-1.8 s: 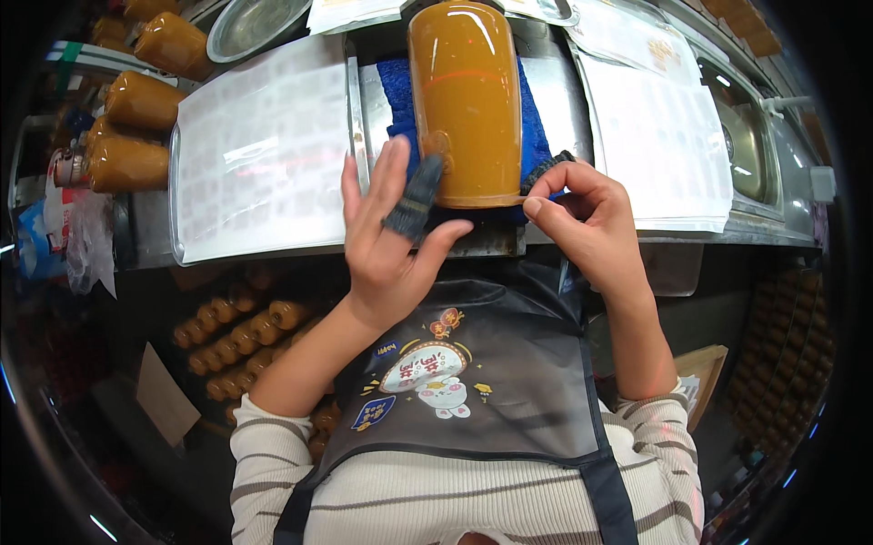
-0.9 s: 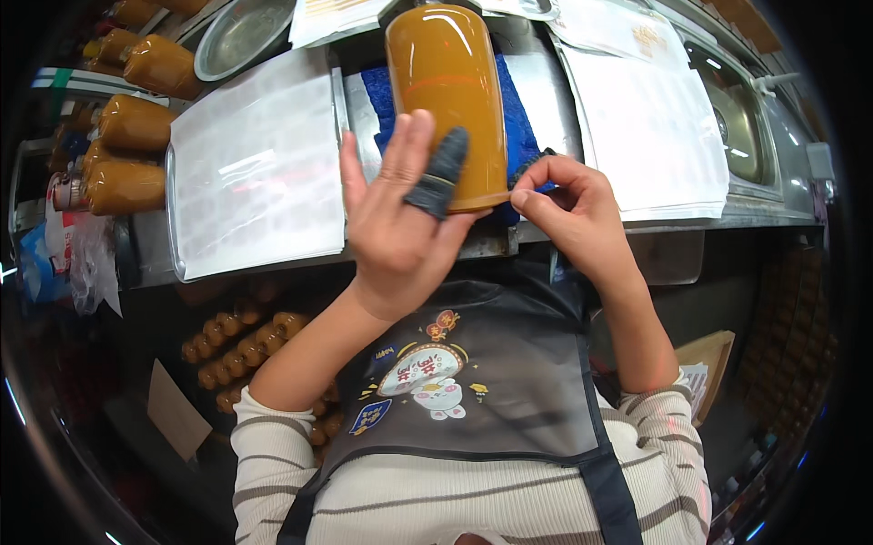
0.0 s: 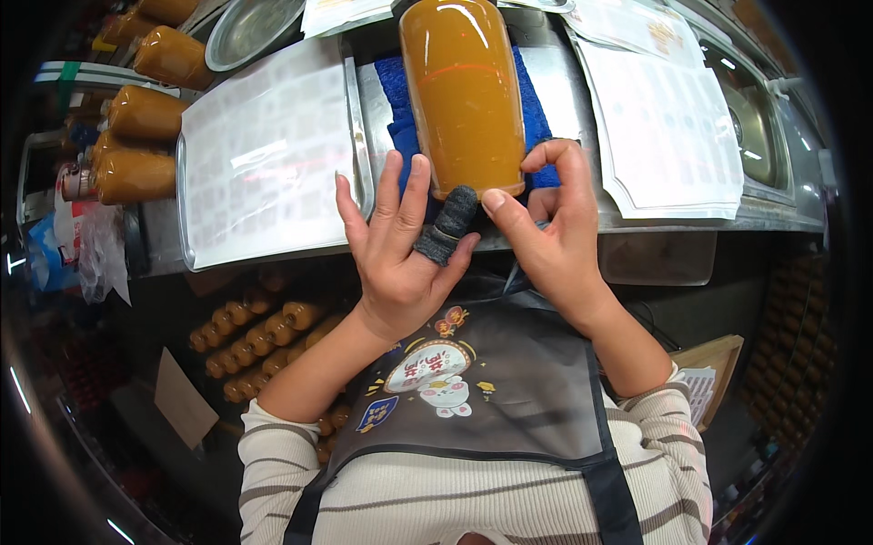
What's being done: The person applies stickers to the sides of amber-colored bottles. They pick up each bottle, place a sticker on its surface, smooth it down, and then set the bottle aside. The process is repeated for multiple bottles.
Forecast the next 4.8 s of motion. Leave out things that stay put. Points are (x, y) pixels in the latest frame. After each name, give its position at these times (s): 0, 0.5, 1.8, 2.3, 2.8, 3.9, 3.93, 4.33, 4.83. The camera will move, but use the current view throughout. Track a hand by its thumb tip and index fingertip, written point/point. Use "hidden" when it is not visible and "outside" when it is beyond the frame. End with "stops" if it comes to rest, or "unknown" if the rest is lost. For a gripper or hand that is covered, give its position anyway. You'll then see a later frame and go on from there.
amber bottle: (464, 98) (451, 101) (435, 100) (435, 89) (455, 94) (438, 131) (438, 131) (441, 125) (451, 120)
dark blue squeegee card: (514, 272) (524, 277) (513, 269) (526, 296) (530, 258) (575, 51) (574, 54) (583, 51) (587, 52)
left hand: (462, 237)/(449, 213) (456, 236)/(448, 211) (444, 228)/(451, 199) (461, 216)/(462, 183) (467, 198)/(456, 128) (453, 234)/(413, 154) (453, 234)/(412, 154) (455, 228)/(410, 146) (462, 229)/(431, 147)
right hand: (490, 197)/(526, 168) (505, 195)/(515, 171) (500, 187)/(503, 167) (528, 226)/(528, 198) (508, 241)/(503, 221) (562, 13)/(563, 12) (561, 12)/(563, 12) (566, 5)/(569, 7) (567, 12)/(574, 17)

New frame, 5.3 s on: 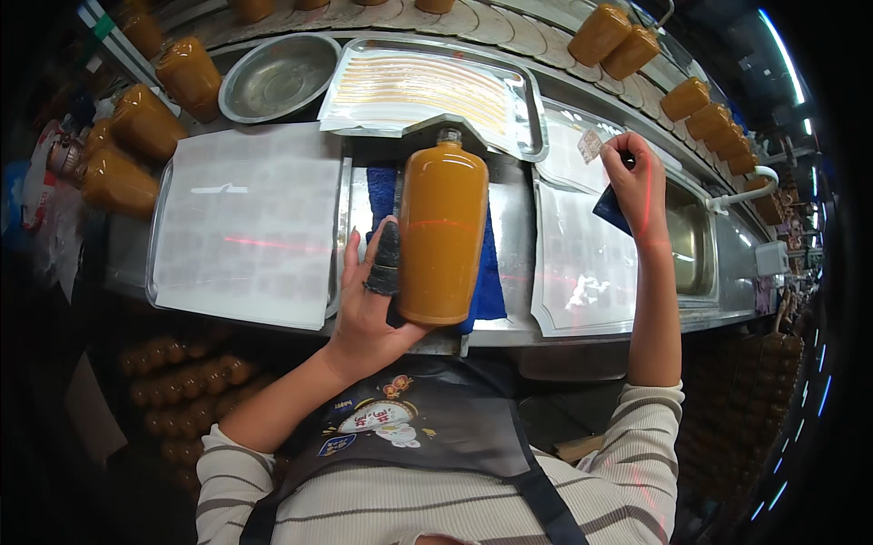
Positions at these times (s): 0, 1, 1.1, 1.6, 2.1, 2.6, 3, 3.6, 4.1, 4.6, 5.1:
clear sticker with gold characters: (591, 144) (442, 201) stops
dark blue squeegee card: (612, 210) (520, 254) (515, 253) (489, 294) (485, 295) (485, 297) (497, 299) (491, 301) (490, 299) (491, 299) (521, 211)
left hand: (437, 313)/(414, 234) (435, 229)/(404, 187) (436, 229)/(405, 189) (433, 225)/(412, 201) (426, 212)/(412, 204) (430, 211)/(414, 206) (414, 210)/(411, 192) (431, 225)/(412, 207) (433, 225)/(414, 196) (434, 227)/(414, 193) (438, 249)/(409, 190)
right hand: (606, 149)/(609, 154) (469, 183)/(476, 184) (471, 180)/(477, 178) (455, 219)/(489, 194) (457, 216)/(489, 191) (457, 222)/(490, 192) (471, 218)/(490, 191) (460, 223)/(492, 190) (462, 223)/(492, 192) (463, 223)/(492, 191) (521, 205)/(542, 170)

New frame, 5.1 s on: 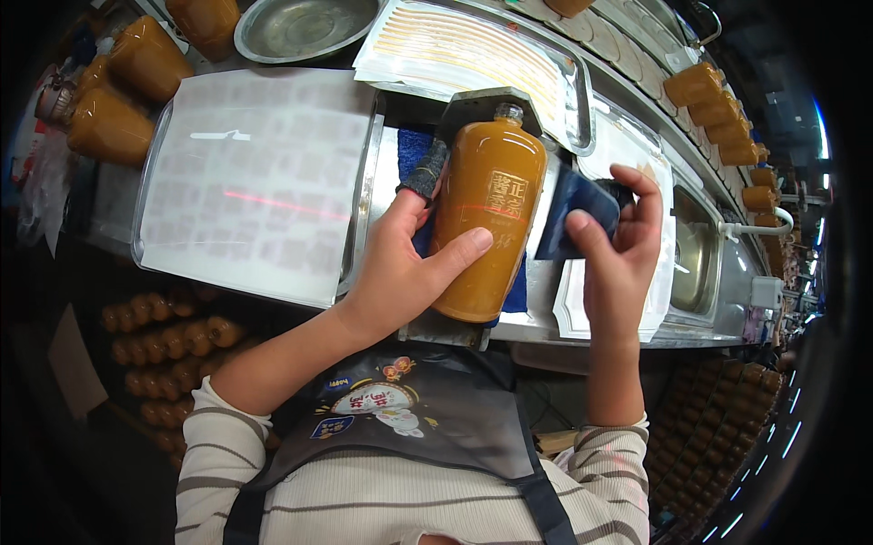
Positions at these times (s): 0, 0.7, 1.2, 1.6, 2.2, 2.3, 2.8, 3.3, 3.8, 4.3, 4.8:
amber bottle: (487, 218) (481, 225) (477, 228) (475, 223) (486, 236) (486, 236) (494, 196) (331, 427) outside (375, 528) (371, 531)
clear sticker with gold characters: (506, 196) (512, 200) (494, 198) (486, 202) (494, 204) (494, 204) (516, 170) (325, 443) hidden hidden hidden
dark blue squeegee card: (576, 218) (542, 158) (575, 184) (531, 308) (518, 156) (440, 279) hidden hidden hidden hidden hidden
left hand: (486, 241)/(458, 167) (446, 213)/(458, 175) (466, 218)/(470, 189) (461, 312)/(466, 264) (387, 191)/(391, 194) (380, 195)/(391, 186) (534, 87)/(498, 95) (247, 347)/(234, 327) outside (368, 541)/(372, 543) (367, 540)/(371, 543)
right hand: (579, 214)/(604, 181) (514, 188)/(504, 182) (549, 214)/(562, 204) (513, 308)/(530, 292) (504, 179)/(507, 168) (462, 289)/(450, 285) (499, 284)/(541, 231) (443, 335)/(400, 294) (438, 243)/(442, 233) (503, 149)/(507, 143) (493, 264)/(495, 247)

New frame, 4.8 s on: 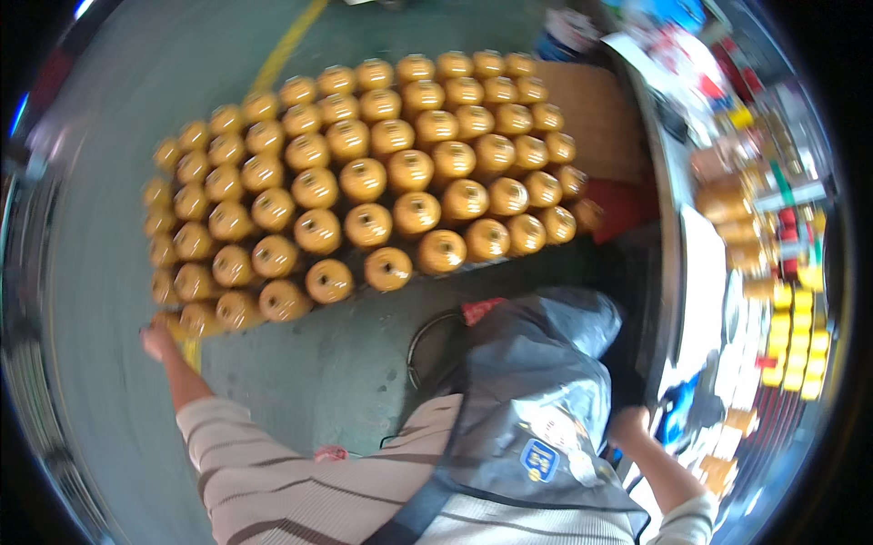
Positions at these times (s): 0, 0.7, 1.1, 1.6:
dark blue squeegee card: hidden (644, 464) (664, 453) (673, 428)
left hand: (158, 322)/(153, 326) (688, 333)/(698, 328) (675, 352)/(680, 345) (667, 358)/(676, 351)
right hand: (613, 437)/(618, 434) (666, 446)/(653, 443) (667, 459)/(673, 452) (663, 434)/(681, 427)

